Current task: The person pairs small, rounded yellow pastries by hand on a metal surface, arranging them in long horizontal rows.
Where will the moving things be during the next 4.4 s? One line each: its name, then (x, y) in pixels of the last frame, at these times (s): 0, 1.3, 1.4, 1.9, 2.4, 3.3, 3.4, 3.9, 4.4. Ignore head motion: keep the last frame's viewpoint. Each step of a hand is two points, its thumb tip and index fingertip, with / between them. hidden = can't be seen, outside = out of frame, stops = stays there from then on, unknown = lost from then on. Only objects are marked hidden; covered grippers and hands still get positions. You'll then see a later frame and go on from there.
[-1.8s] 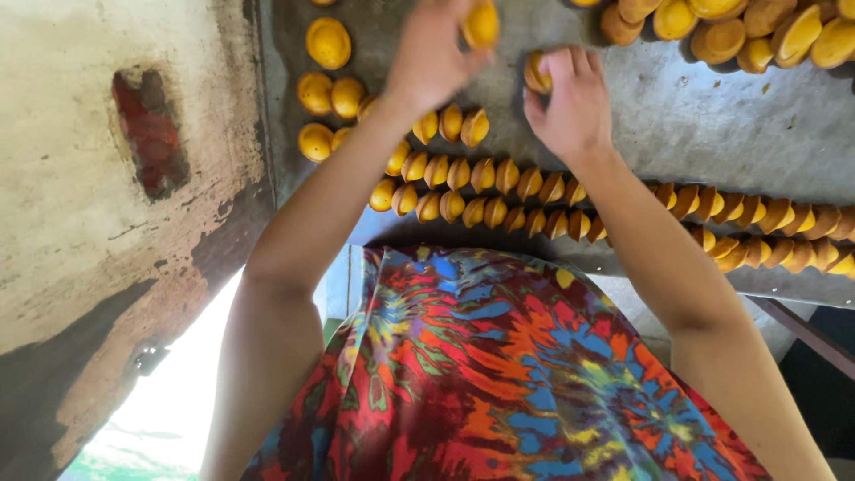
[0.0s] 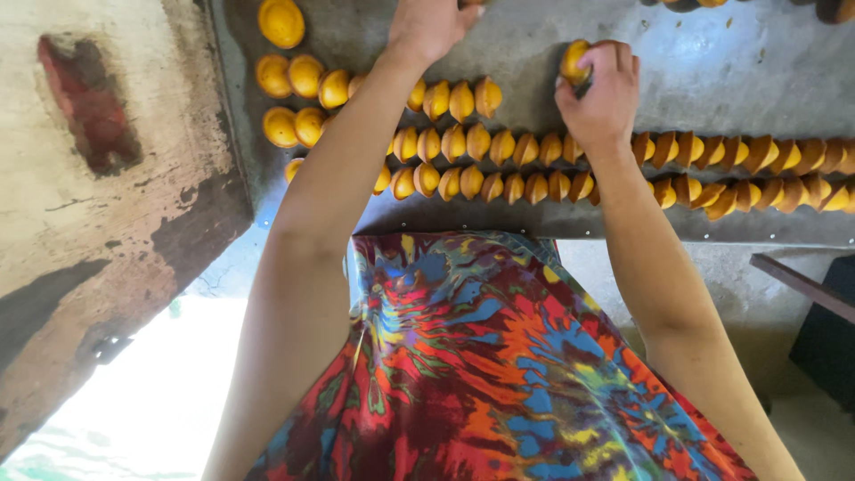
small yellow pastry: (472, 4) (488, 85) stops
small yellow pastry: (576, 60) (512, 80) stops
small yellow pastry: hidden (550, 22) (546, 70) (518, 74) (538, 78) stops
small yellow pastry: hidden (620, 42) (603, 60) (543, 69) (562, 77) stops
small yellow pastry: hidden hidden hidden hidden outside (574, 79) (571, 81) (590, 74) (590, 74)
left hand: (487, 21)/outside (551, 56)/(548, 3) (545, 105)/(553, 51) (511, 115)/(525, 52) (511, 29)/outside (569, 102)/(568, 61) (562, 104)/(564, 63) (561, 101)/(566, 51) outside
right hand: (571, 79)/(592, 59) (606, 61)/(630, 50) (592, 73)/(616, 63) (534, 67)/(558, 51) (558, 8)/outside (598, 86)/(615, 63) (591, 86)/(608, 63) (605, 81)/(624, 60) (569, 10)/outside

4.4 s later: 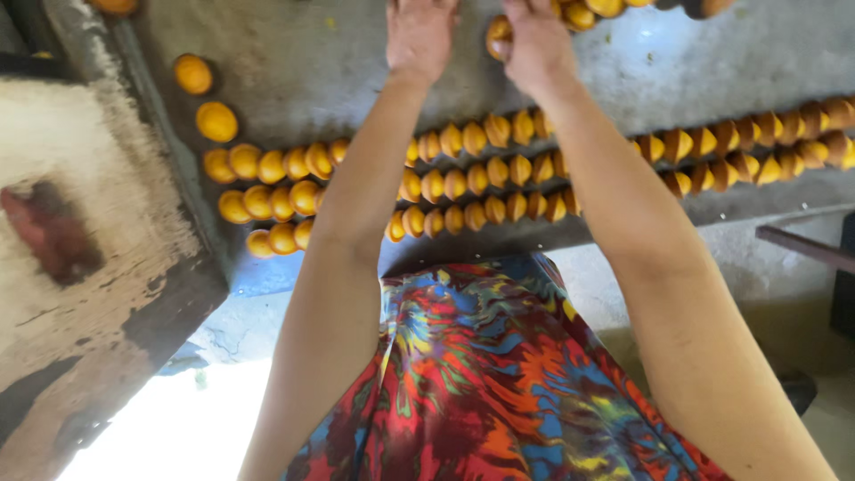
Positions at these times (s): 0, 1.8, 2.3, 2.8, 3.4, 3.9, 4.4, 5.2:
small yellow pastry: (500, 37) (249, 106) stops
small yellow pastry: hidden hidden hidden (258, 52) (281, 76) (276, 107) stops
small yellow pastry: hidden (325, 0) (327, 42) (334, 50) (306, 70) (301, 103) stops
small yellow pastry: hidden hidden hidden hidden hidden hidden outside (328, 107)
small yellow pastry: hidden hidden hidden hidden hidden hidden (411, 24) (348, 103)
right hand: (499, 41)/outside (349, 25)/outside (350, 72)/(331, 14) (341, 77)/(343, 25) (299, 64)/(324, 52) outside (426, 53)/(429, 15) outside

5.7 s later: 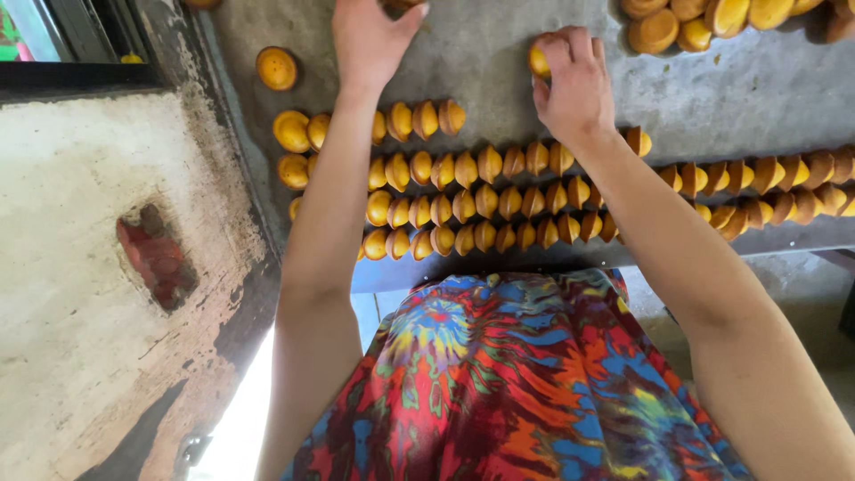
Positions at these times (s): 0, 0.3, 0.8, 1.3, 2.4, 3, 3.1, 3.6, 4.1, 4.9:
small yellow pastry: hidden (443, 53) (393, 36) (480, 100) (474, 132) stops
small yellow pastry: (541, 57) (516, 88) (519, 97) (520, 98) (504, 132) stops
small yellow pastry: hidden hidden hidden hidden outside (545, 100) (537, 110) (515, 130) stops
small yellow pastry: hidden hidden hidden hidden outside (578, 85) (574, 90) (543, 123) stops
small yellow pastry: hidden hidden hidden hidden hidden hidden hidden hidden (608, 59) (566, 105)
right hand: (537, 81)/(539, 42) (509, 97)/(522, 68) (507, 105)/(519, 78) (507, 108)/(523, 80) (557, 16)/outside (557, 98)/(571, 64) (551, 98)/(566, 67) (571, 73)/(590, 63) (598, 64)/(632, 61) (558, 103)/(571, 90)

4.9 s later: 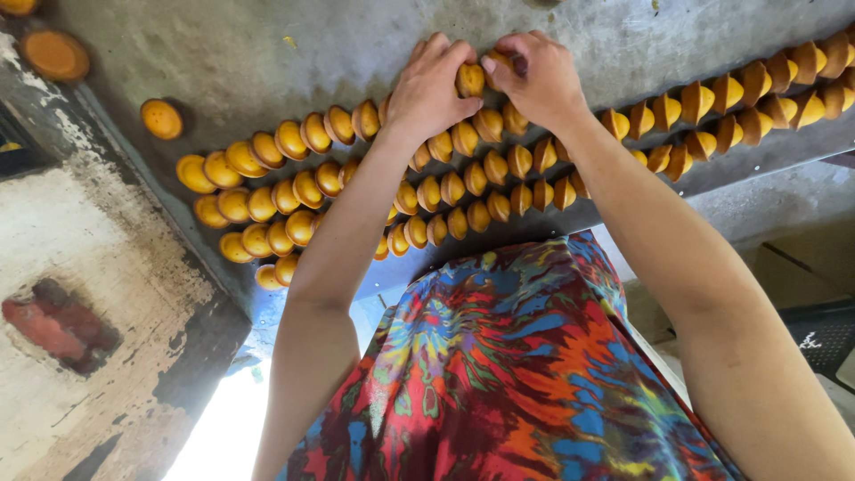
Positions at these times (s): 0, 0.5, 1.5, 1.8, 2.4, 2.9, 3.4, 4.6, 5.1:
small yellow pastry: (470, 80) (467, 109) stops
small yellow pastry: (498, 65) (487, 103) stops
small yellow pastry: hidden hidden (517, 47) (524, 87) stops
small yellow pastry: hidden (552, 2) (552, 26) (548, 75) stops
small yellow pastry: hidden hidden hidden hidden hidden (554, 106) (566, 124) (555, 122) (561, 148)
small yellow pastry: hidden hidden hidden hidden (576, 2) (625, 79) (593, 119) (583, 112) (588, 137)
left hand: (478, 102)/(471, 56) outside (516, 75)/(510, 34) (508, 43)/outside unknown
right hand: (489, 64)/(503, 47) outside (534, 38)/(550, 22) (561, 19)/outside (574, 28)/(584, 4) (613, 87)/(631, 69) (583, 100)/(589, 89) (569, 108)/(585, 94) unknown

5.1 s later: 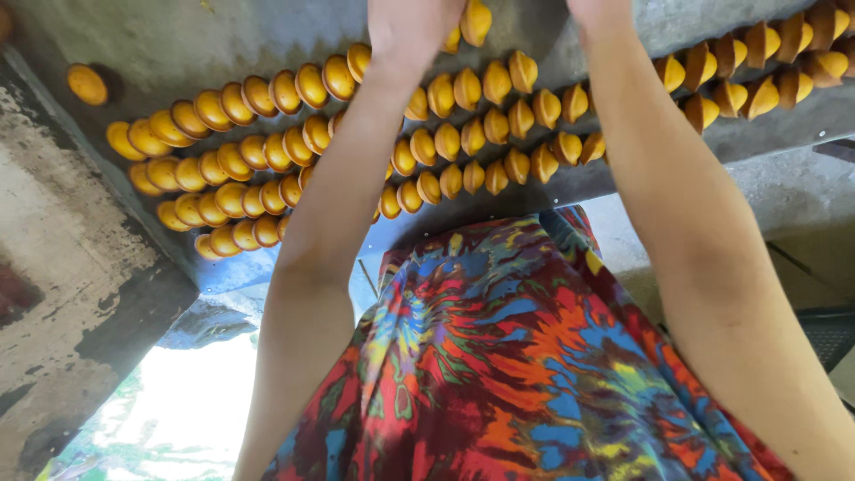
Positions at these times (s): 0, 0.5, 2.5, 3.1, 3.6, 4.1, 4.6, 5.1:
small yellow pastry: hidden outside (590, 66) stops
small yellow pastry: hidden hidden outside (616, 44) (624, 58) stops
small yellow pastry: hidden hidden outside (682, 4) (665, 43) stops

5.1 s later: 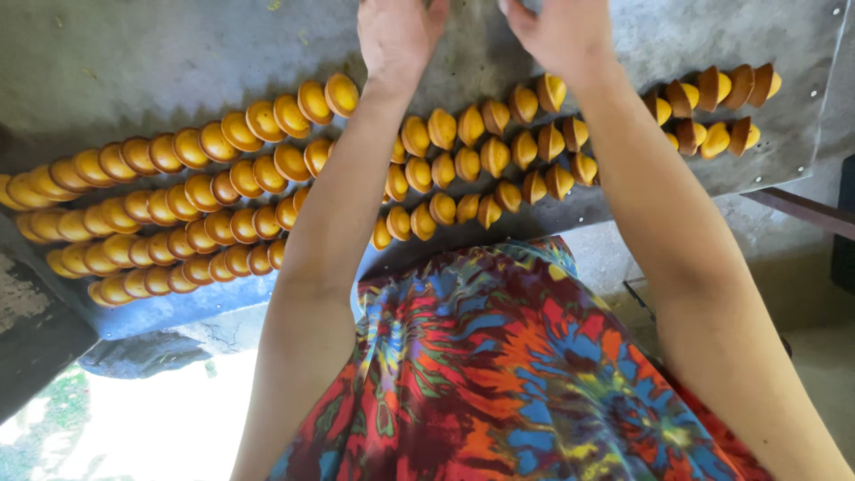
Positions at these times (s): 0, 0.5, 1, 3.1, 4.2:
small yellow pastry: hidden (589, 22) (629, 22) hidden hidden
small yellow pastry: hidden hidden hidden (502, 37) (522, 109)
left hand: outside (436, 24)/outside (473, 21)/outside (505, 65)/(500, 30) (508, 43)/outside

